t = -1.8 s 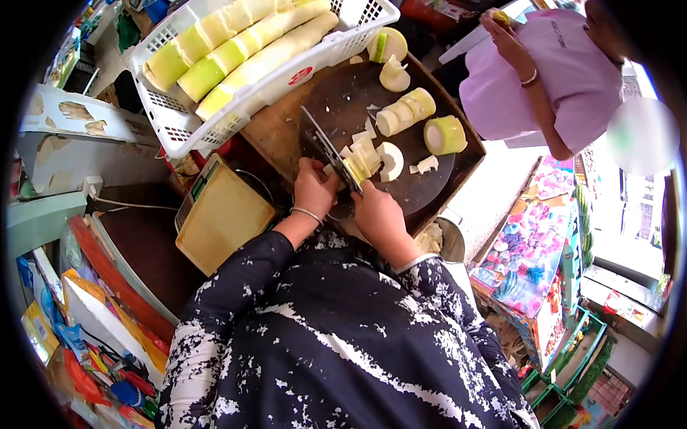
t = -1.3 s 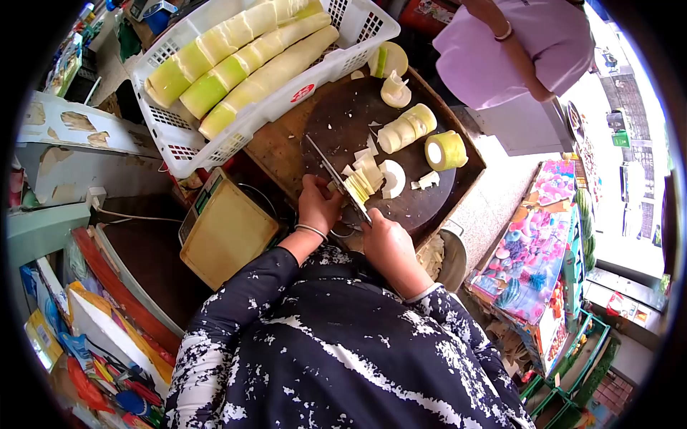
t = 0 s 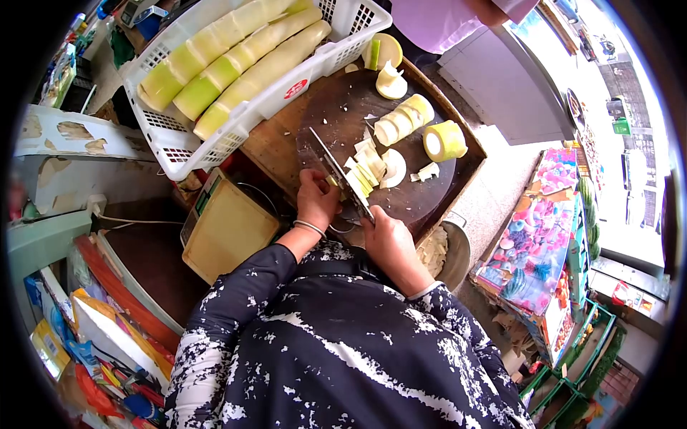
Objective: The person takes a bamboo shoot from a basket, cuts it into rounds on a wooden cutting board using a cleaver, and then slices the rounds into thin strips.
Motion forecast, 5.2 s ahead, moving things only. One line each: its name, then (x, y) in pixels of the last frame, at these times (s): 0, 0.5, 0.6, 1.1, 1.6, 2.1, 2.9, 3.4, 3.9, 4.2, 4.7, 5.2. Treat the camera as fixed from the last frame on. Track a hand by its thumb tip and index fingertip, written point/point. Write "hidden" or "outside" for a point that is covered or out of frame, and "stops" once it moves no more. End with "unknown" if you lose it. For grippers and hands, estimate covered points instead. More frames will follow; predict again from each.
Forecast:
steel cleaver: (340, 174) (331, 170) (331, 167) (340, 171) (328, 167) (350, 154) (330, 165) (382, 163) (364, 158) (354, 158) (347, 154) (340, 155)
green-skinned bamboo shoot half-round: (394, 167) (394, 167) (394, 167) (394, 167) (394, 167) (394, 167) (401, 171) (331, 183) (343, 184) stops
pile of bamboo shoot slices: (365, 168) (365, 168) (365, 168) (365, 168) (365, 168) (371, 165) (386, 168) (394, 170) stops
left hand: (335, 181)/(322, 175) (333, 183)/(321, 175) (332, 182)/(320, 174) (334, 183)/(321, 175) (332, 183)/(320, 175) (299, 167)/(289, 166) (398, 164)/(406, 154) (324, 179)/(324, 153) (343, 187)/(329, 176) stops
right hand: (364, 220)/(371, 217) (360, 214)/(367, 212) (360, 210)/(368, 207) (364, 217)/(371, 216) (356, 210)/(365, 210) (371, 202)/(378, 203) (357, 215)/(361, 217) (396, 204)/(399, 202) (383, 202)/(389, 202) (374, 205)/(382, 207) (366, 200)/(373, 199) (363, 201)/(370, 200)

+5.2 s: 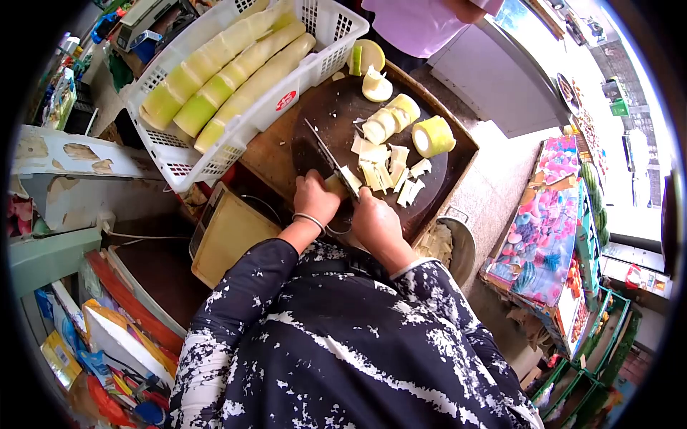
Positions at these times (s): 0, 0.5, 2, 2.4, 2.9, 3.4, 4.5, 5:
steel cleaver: (331, 159) (328, 156) (321, 161) (319, 162) (318, 163) (317, 163) (307, 169) (308, 169)
left hand: (339, 186)/(320, 182) (341, 187)/(322, 185) (333, 187)/(317, 192) (330, 190)/(318, 193) (330, 189)/(318, 194) (330, 188)/(320, 195) (324, 188)/(316, 194) (322, 188)/(314, 194)
right hand: (356, 201)/(364, 200) (354, 203)/(363, 202) (350, 205)/(359, 203) (348, 205)/(356, 202) (350, 208)/(355, 207) (351, 210)/(354, 206) (341, 213)/(349, 209) (341, 213)/(349, 210)

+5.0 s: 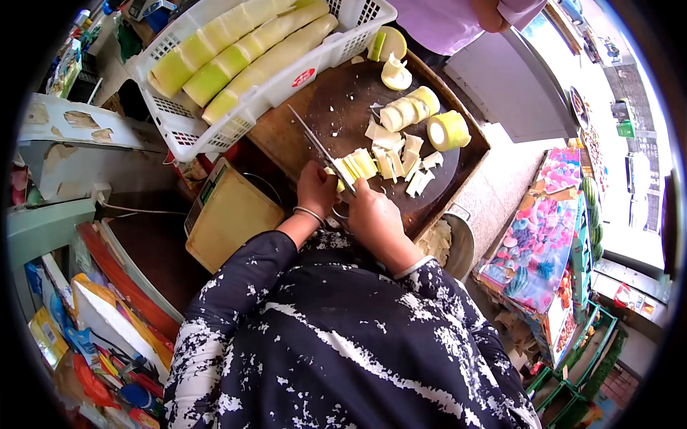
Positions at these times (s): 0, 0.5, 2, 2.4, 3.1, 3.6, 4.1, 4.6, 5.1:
steel cleaver: (322, 149) (323, 148) (332, 143) (328, 156) (318, 156) (314, 156) (350, 154) (354, 191) (345, 175)
pale bamboo shoot round: (396, 114) (396, 114) (396, 114) (396, 114) (396, 114) (396, 114) (396, 114) (410, 109) (373, 82)
left hand: (332, 170)/(324, 176) (333, 171)/(326, 176) (335, 174)/(327, 178) (332, 173)/(325, 177) (331, 172)/(328, 170) (332, 170)/(327, 172) (292, 141)/(286, 145) (410, 127)/(394, 94) (373, 81)/(361, 64)
right hand: (352, 197)/(360, 195) (353, 196)/(362, 194) (357, 190)/(366, 189) (357, 201)/(367, 196) (355, 197)/(361, 194) (348, 196)/(354, 192) (370, 204)/(375, 202) (365, 211)/(369, 208) (374, 210)/(377, 209)

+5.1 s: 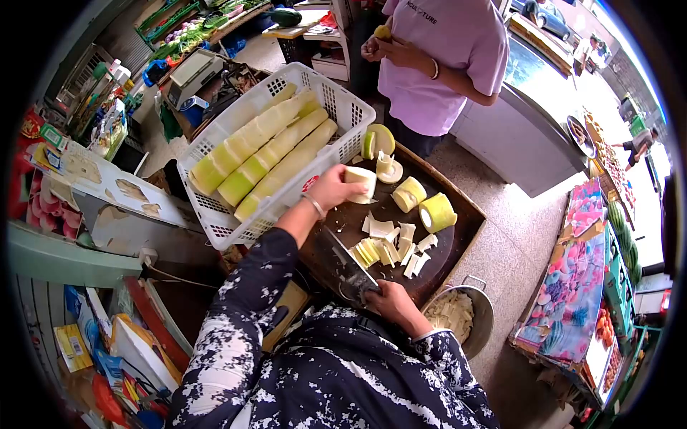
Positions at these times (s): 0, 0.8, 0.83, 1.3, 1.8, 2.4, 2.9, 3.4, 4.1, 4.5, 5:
steel cleaver: (346, 264) (345, 216) (346, 215) (345, 225) (362, 222) (352, 232) (336, 226) (334, 223) (328, 226) (328, 225) (323, 225)
pale bamboo shoot round: (360, 184) (345, 233) (345, 233) (344, 233) (334, 261) (337, 251) (341, 247) (342, 247) (338, 249) stops
pile of bamboo shoot slices: (389, 246) (395, 235) stops
left hand: (356, 185)/(350, 169) (329, 253)/(313, 229) (327, 254)/(312, 231) (348, 248)/(334, 221) (335, 257)/(322, 248) (342, 250)/(325, 240) (345, 248)/(330, 245) (346, 247)/(331, 245) (339, 250)/(328, 246) stops
right hand: (369, 292)/(375, 291) (370, 260)/(382, 260) (369, 258)/(380, 258) (366, 258)/(376, 259) (376, 253)/(386, 255) (370, 267)/(378, 266) (359, 260)/(364, 261) (353, 258)/(363, 258) (350, 262)/(357, 259) (349, 264)/(358, 260) (346, 266)/(355, 264)

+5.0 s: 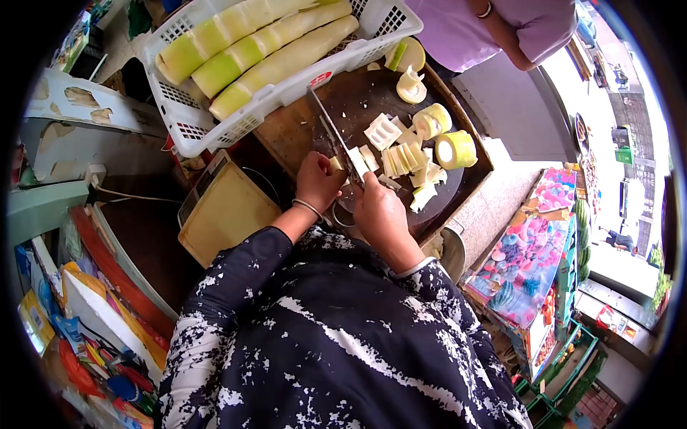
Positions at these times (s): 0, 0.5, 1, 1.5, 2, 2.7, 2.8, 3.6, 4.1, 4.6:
steel cleaver: (334, 134) (346, 140) (365, 139) (343, 138) (346, 140) (336, 136) (342, 137) (340, 143) (338, 136) (351, 135)
pale bamboo shoot round: (335, 164) (335, 165) (346, 166) (342, 164) (341, 163) (341, 161) (339, 162) (340, 164) (344, 175) (343, 166)
left hand: (341, 168)/(328, 165) (340, 169)/(323, 161) (346, 161)/(334, 168) (345, 163)/(335, 172) (346, 161)/(341, 174) stops
right hand: (357, 190)/(367, 188) (358, 183)/(366, 183) (377, 186)/(386, 188) (361, 186)/(371, 187) (366, 191)/(375, 191) (363, 186)/(367, 186) (367, 190)/(371, 188) (365, 194)/(372, 192) (367, 182)/(370, 181) (366, 177)/(373, 178)

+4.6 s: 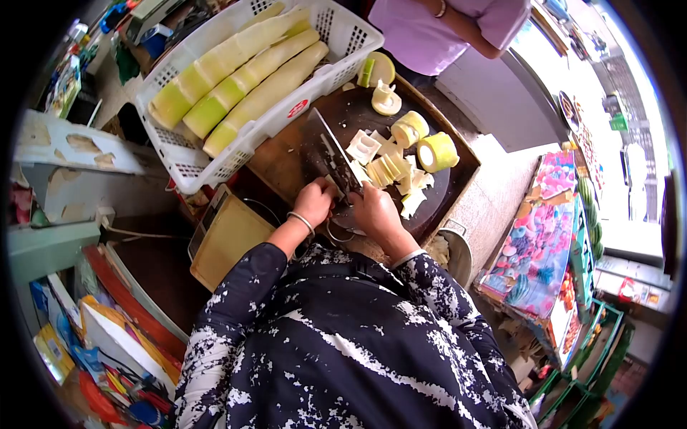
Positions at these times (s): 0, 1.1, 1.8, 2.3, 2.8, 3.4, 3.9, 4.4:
steel cleaver: (333, 156) (350, 186) (353, 167) (329, 161) (319, 158) (327, 164) stops
pale ridged bamboo shoot half: (363, 147) (351, 120) (333, 189) (332, 186) (331, 187) (329, 189) stops
left hand: (332, 184)/(332, 191) (354, 106)/(348, 100) (330, 187)/(316, 182) (335, 181)/(317, 180) (335, 182)/(318, 180) (333, 187)/(317, 184) stops
right hand: (352, 193)/(359, 192) (371, 222)/(375, 220) (374, 210)/(382, 209) (364, 201)/(366, 199) (355, 197)/(358, 196) (359, 205)/(362, 202) (352, 202)/(354, 199) (347, 202)/(356, 201)

